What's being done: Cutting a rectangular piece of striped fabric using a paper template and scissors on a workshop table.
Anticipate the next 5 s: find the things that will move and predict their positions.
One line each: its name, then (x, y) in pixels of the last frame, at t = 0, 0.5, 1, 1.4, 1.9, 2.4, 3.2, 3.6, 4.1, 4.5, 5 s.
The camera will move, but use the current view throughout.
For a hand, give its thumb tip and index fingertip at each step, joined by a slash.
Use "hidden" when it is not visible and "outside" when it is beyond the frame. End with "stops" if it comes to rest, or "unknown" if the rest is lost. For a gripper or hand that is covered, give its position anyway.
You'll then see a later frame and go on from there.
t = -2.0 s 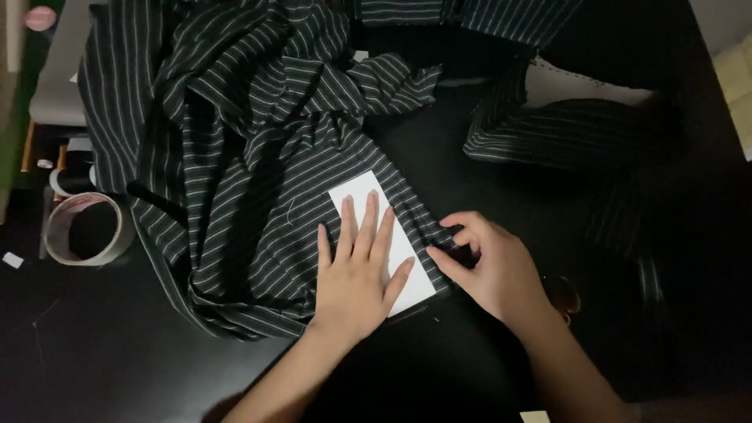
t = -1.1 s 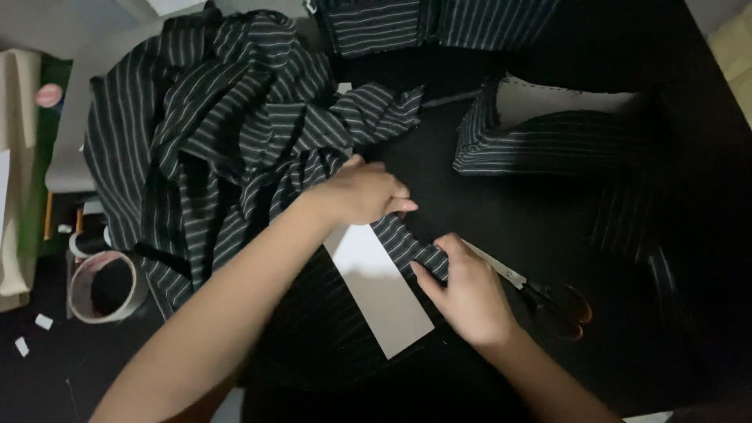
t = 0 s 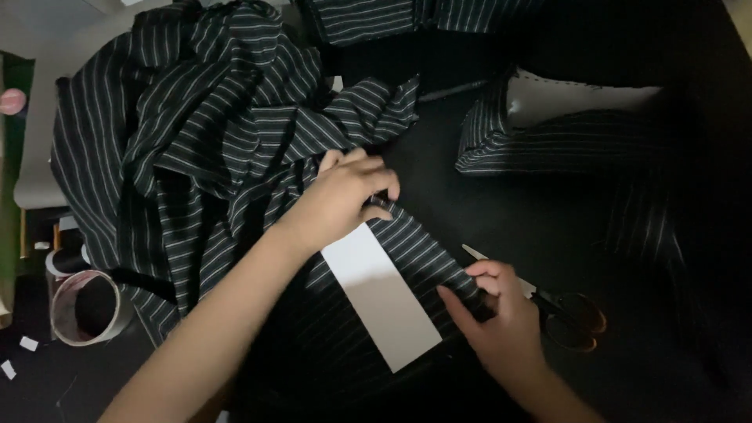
black pinstriped fabric: (241, 176) (243, 185) (245, 194) (245, 194) (245, 194) (245, 194) (245, 194) (245, 194) (245, 194) (242, 204) (225, 206)
white rectangular paper template: (378, 294) (377, 291) (390, 287) (377, 294) (379, 289) (383, 285) (383, 285) (383, 285) (383, 285) (359, 313) (293, 344)
orange-handled scissors: (539, 295) (539, 295) (539, 295) (539, 295) (539, 295) (532, 297) outside (520, 418) (531, 407) (585, 285) (563, 244)
left hand: (393, 222)/(393, 203) (399, 297)/(365, 243) (422, 299)/(392, 243) (409, 314)/(364, 248) (404, 322)/(370, 260) (409, 330)/(373, 268) (423, 330)/(381, 259) (428, 335)/(381, 257) (427, 339)/(378, 261) (395, 370)/(354, 283) (326, 392)/(294, 320)
right hand: (442, 297)/(468, 273) (438, 290)/(416, 265) (424, 261)/(418, 240) (399, 251)/(410, 216) (547, 304)/(545, 290) (566, 324)/(576, 302) outside outside (554, 397)/(575, 398) (592, 328)/(620, 315) (577, 289)/(614, 295)

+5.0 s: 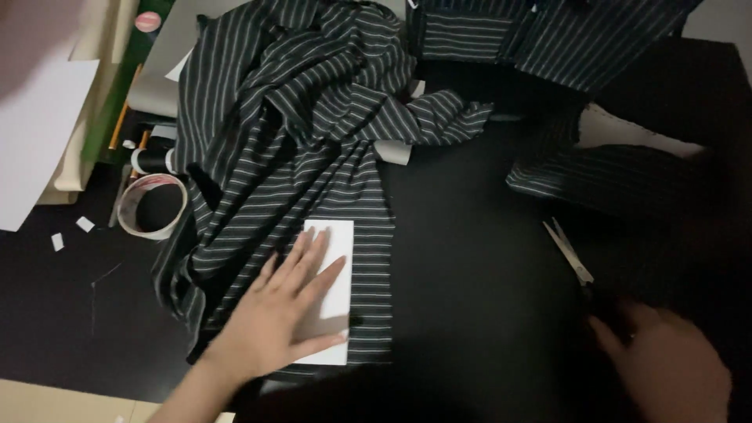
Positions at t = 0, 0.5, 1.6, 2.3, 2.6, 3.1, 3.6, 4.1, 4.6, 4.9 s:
white rectangular paper template: (325, 290) (325, 293) (347, 287) (366, 280) (367, 279) (367, 286) (370, 288) (368, 294) stops
left hand: (346, 337)/(344, 258) (355, 311)/(344, 253) (360, 309)/(352, 253) (382, 302)/(369, 248) (384, 301)/(371, 246) (384, 309)/(372, 254) (386, 311)/(373, 256) (382, 318)/(371, 263) stops
right hand: (594, 328)/(629, 344) (381, 226)/(357, 200) (406, 365)/(391, 345) (422, 366)/(408, 343) (420, 368)/(407, 344) (423, 370)/(408, 344) (421, 367)/(407, 345) (417, 422)/(411, 408) (417, 402)/(410, 364) (417, 400)/(410, 362)

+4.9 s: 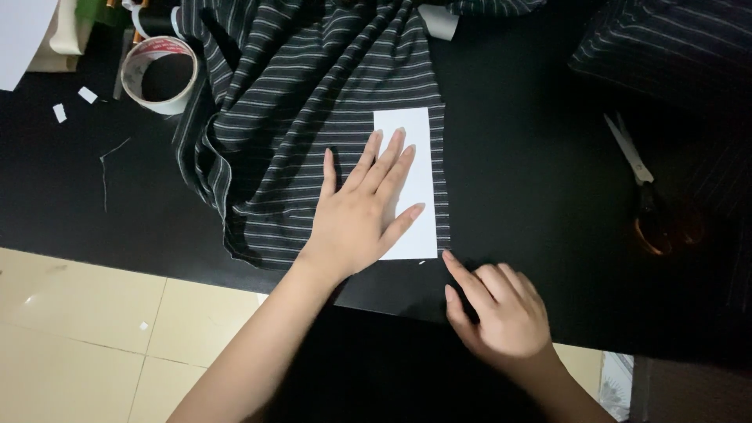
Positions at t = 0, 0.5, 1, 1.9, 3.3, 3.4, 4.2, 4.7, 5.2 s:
orange-handled scissors: (646, 184) (646, 184) (646, 184) (645, 193) (474, 344) (474, 344) (485, 336) stops
left hand: (421, 208)/(411, 149) (422, 210)/(413, 147) (422, 214)/(413, 149) (422, 214)/(421, 153) (438, 234)/(422, 151) (438, 233)/(422, 151) (438, 232)/(425, 151) (437, 222)/(423, 140) (435, 225)/(422, 143)
right hand: (451, 290)/(445, 254) (450, 291)/(446, 255) (449, 295)/(446, 256) (654, 237)/(683, 223) (484, 380)/(476, 395) (485, 383)/(475, 387) (489, 369)/(488, 379) (492, 382)/(493, 377) (489, 380)/(491, 376)

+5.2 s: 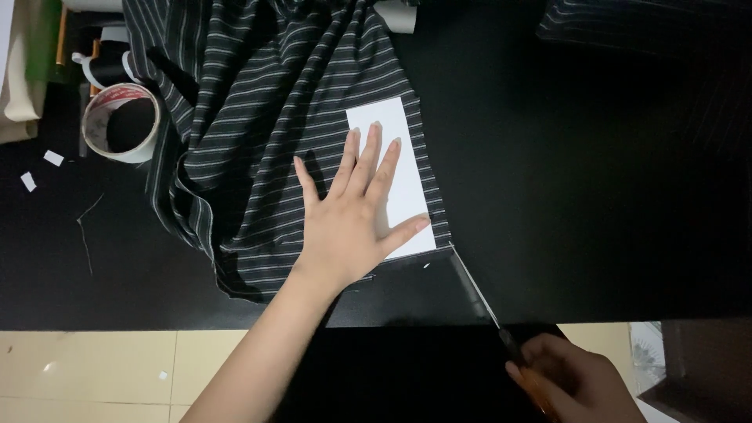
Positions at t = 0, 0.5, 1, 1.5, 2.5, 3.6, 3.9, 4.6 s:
orange-handled scissors: (499, 328) (500, 328) (502, 330) (501, 336) (485, 340) (480, 333) stops
right hand: (513, 370)/(514, 365) (513, 372)/(521, 372) (515, 364)/(514, 354) (514, 375)/(512, 362) (493, 370)/(487, 363) (487, 370)/(487, 360) (485, 372)/(483, 361) (494, 364)/(485, 358)

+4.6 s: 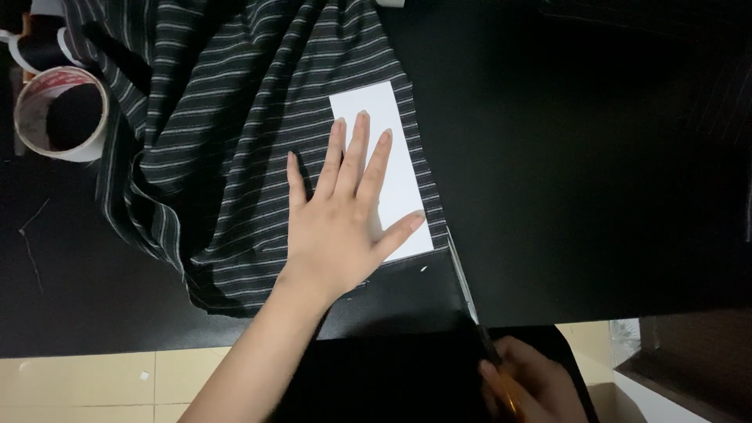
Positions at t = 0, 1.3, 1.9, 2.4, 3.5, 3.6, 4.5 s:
orange-handled scissors: (478, 324) (477, 315) (476, 310) (478, 308) (475, 291) stops
right hand: (491, 361)/(482, 355) (487, 351)/(483, 356) (486, 348)/(482, 341) (487, 346)/(482, 349) (484, 329)/(489, 341) (480, 324)/(489, 343) (467, 301)/(471, 321)

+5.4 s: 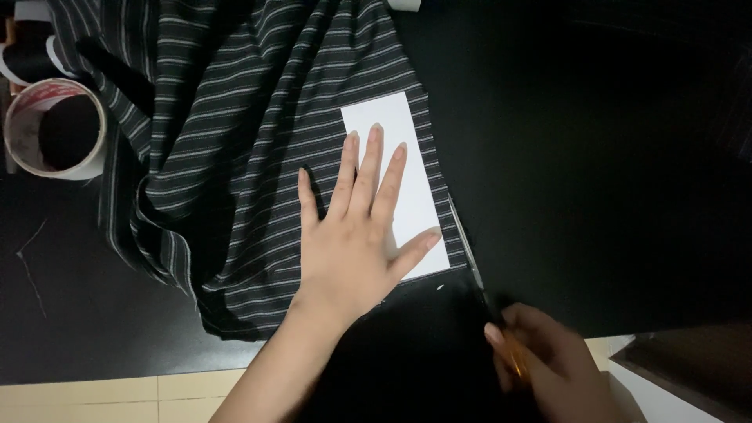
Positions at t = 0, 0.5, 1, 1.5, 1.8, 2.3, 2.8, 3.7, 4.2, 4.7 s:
orange-handled scissors: (483, 290) (485, 291) (480, 280) (517, 246) (515, 316) (583, 272) (554, 163) (487, 214) (478, 209) (465, 213)
right hand: (481, 304)/(479, 321) (491, 310)/(486, 325) (484, 303)/(482, 318) (489, 282)/(488, 298) (549, 356)/(534, 354) (607, 300)/(594, 311) (573, 193)/(564, 200) (499, 239)/(497, 270) (488, 233)/(488, 267) (493, 257)/(486, 275)

